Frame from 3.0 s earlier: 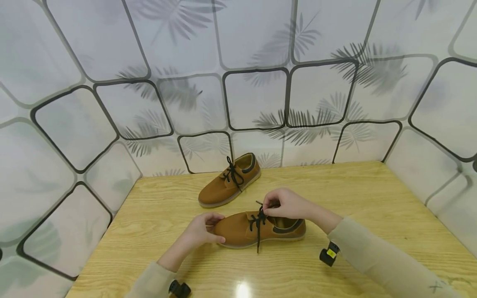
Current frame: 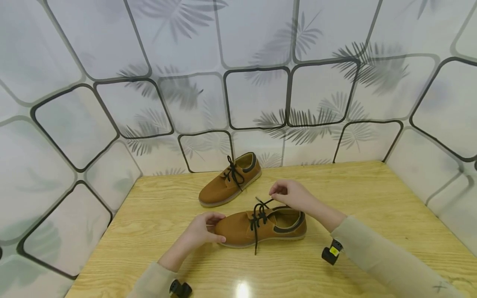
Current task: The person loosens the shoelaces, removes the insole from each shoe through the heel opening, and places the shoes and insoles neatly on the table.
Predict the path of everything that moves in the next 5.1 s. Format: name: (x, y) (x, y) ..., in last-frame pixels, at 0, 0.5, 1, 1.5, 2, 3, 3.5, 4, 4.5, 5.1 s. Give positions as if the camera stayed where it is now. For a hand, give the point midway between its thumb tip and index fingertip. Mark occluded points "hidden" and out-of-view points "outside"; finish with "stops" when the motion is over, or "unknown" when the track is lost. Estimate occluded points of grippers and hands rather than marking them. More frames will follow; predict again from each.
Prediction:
right hand: (270, 196) (263, 195) (257, 203) (258, 206) (260, 211) (263, 214) (263, 209) (264, 215) (264, 212) (264, 206)

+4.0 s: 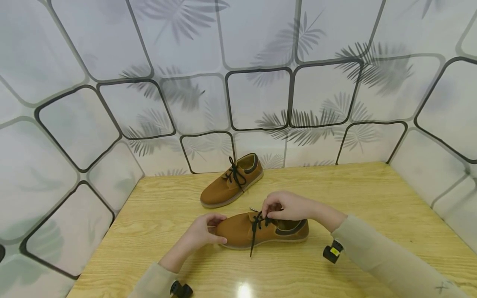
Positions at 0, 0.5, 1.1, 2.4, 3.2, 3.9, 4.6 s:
right hand: (265, 216) (265, 214) (266, 207) (265, 207) (262, 215) (266, 203) (266, 216)

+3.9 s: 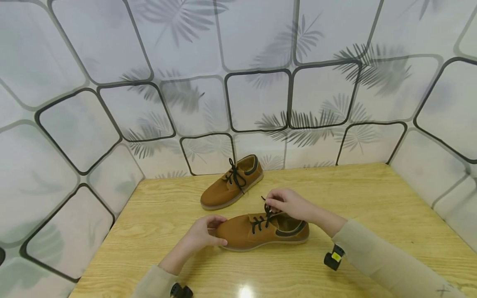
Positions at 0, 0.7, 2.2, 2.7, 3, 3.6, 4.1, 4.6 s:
right hand: (266, 205) (266, 217) (264, 211) (266, 212) (267, 207) (271, 196) (267, 210) (266, 209)

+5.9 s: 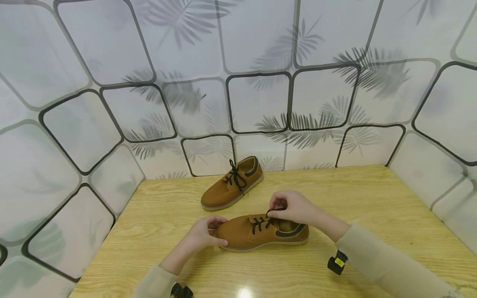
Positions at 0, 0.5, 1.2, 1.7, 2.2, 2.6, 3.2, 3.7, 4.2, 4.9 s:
black shoelace: (265, 220) (265, 220) (268, 215) (265, 219) (266, 219) (268, 216) (269, 214) (266, 218) (268, 217) (271, 213)
right hand: (269, 212) (270, 211) (274, 202) (270, 211) (272, 210) (274, 204) (278, 198) (271, 210) (275, 207) (280, 193)

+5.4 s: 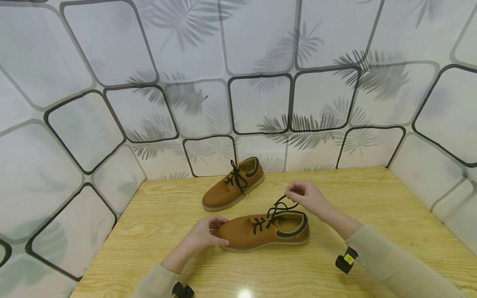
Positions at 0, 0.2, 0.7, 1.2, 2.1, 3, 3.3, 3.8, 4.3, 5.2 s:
right hand: (285, 193) (287, 194) (293, 193) (292, 192) (284, 204) (283, 217) (283, 221) (283, 225) (282, 224) (281, 229)

